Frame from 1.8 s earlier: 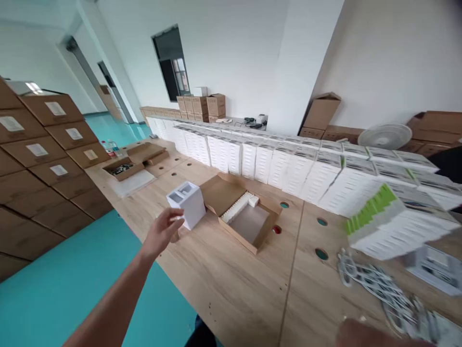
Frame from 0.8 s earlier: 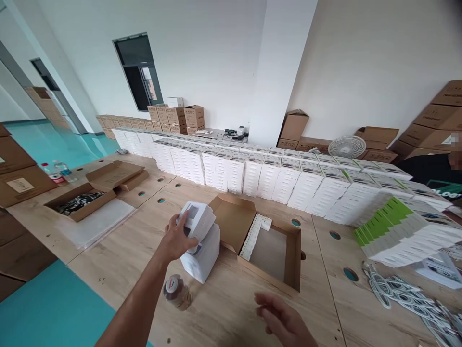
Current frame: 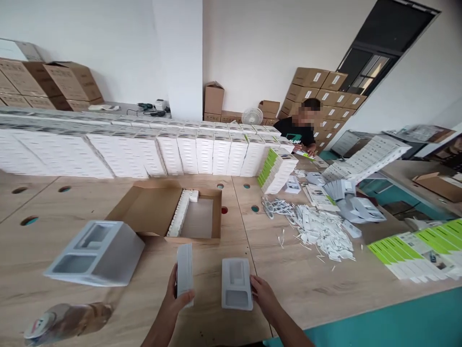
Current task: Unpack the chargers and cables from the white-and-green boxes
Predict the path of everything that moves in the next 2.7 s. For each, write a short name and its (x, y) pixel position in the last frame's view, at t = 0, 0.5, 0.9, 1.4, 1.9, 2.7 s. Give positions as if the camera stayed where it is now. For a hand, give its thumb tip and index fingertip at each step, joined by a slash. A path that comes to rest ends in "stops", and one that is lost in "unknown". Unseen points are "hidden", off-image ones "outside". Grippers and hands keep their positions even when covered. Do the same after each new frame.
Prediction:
small stack of white plastic trays: (185, 274) (283, 273) (258, 266) (263, 251) (283, 250) (329, 247)
white plastic tray: (237, 283) (254, 291) stops
white plastic tray: hidden hidden hidden (287, 258) (309, 264) (341, 273)
left hand: (192, 283)/(178, 262) (281, 291)/(261, 265) (264, 279)/(245, 260) (269, 264)/(259, 248) (285, 260)/(273, 250) (328, 254)/(313, 245)
right hand: (249, 275)/(248, 278) (288, 273)/(281, 281) (301, 273)/(296, 273) (293, 258)/(287, 262) unknown

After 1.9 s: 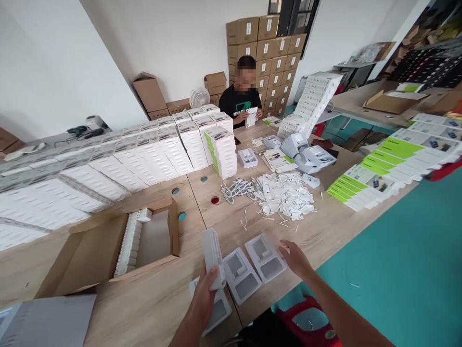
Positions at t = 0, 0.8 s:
small stack of white plastic trays: (213, 256) (263, 229)
white plastic tray: (239, 262) (282, 249)
left hand: (216, 267)/(215, 254) (264, 236)/(256, 229)

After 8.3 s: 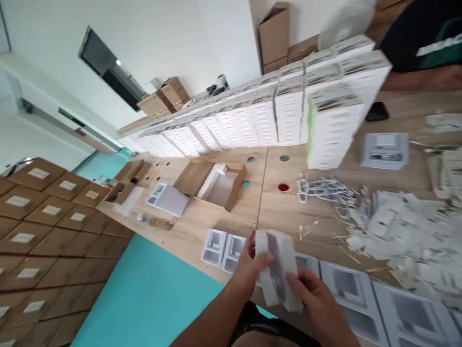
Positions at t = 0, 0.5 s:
small stack of white plastic trays: (277, 269) (212, 256)
white plastic tray: (214, 247) (200, 239)
left hand: (266, 254)/(253, 231) (190, 232)/(186, 225)
right hand: (290, 274)/(285, 275) (213, 261)/(220, 257)

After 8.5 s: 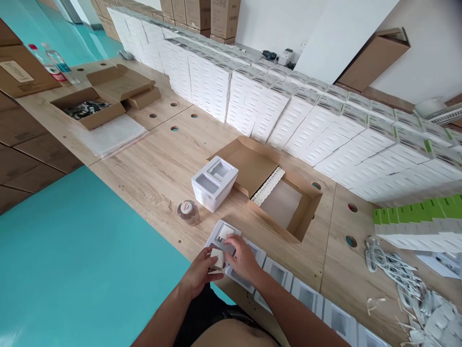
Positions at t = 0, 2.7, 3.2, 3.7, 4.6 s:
white charger: (217, 258) (256, 249) stops
bunch of white chargers: hidden (280, 221) (280, 296) (272, 293) (299, 327)
left hand: (220, 257)/(220, 250) (244, 227)/(250, 225) (279, 266)/(285, 281) (278, 259)/(283, 289) (323, 304)/(312, 322)
right hand: (228, 254)/(225, 246) (279, 235)/(288, 208) (297, 304)/(296, 288) (283, 283)/(279, 273) (321, 311)/(311, 291)

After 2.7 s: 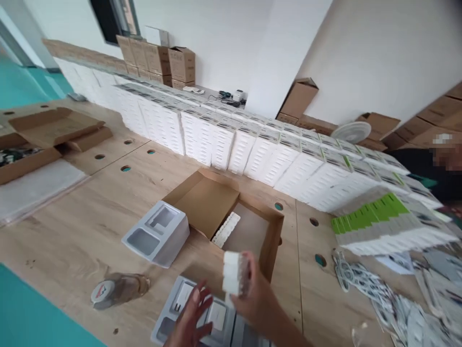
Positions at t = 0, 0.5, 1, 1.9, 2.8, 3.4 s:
bunch of white chargers: (233, 275) outside outside outside outside outside
left hand: (189, 298)/(202, 287) (238, 346)/outside (237, 331)/outside outside outside outside
right hand: (233, 296)/(240, 254) outside outside outside outside outside

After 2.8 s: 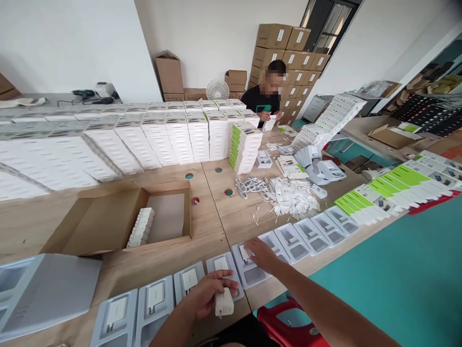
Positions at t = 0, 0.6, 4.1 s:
bunch of white chargers: (224, 302) (241, 285) (277, 230)
bunch of white chargers: (142, 226) (142, 226) (293, 277)
left hand: (225, 292)/(233, 274) (245, 271)/(241, 245) (306, 241)/(303, 245)
right hand: (252, 259)/(243, 250) (252, 291)/(248, 280) (300, 230)/(289, 223)

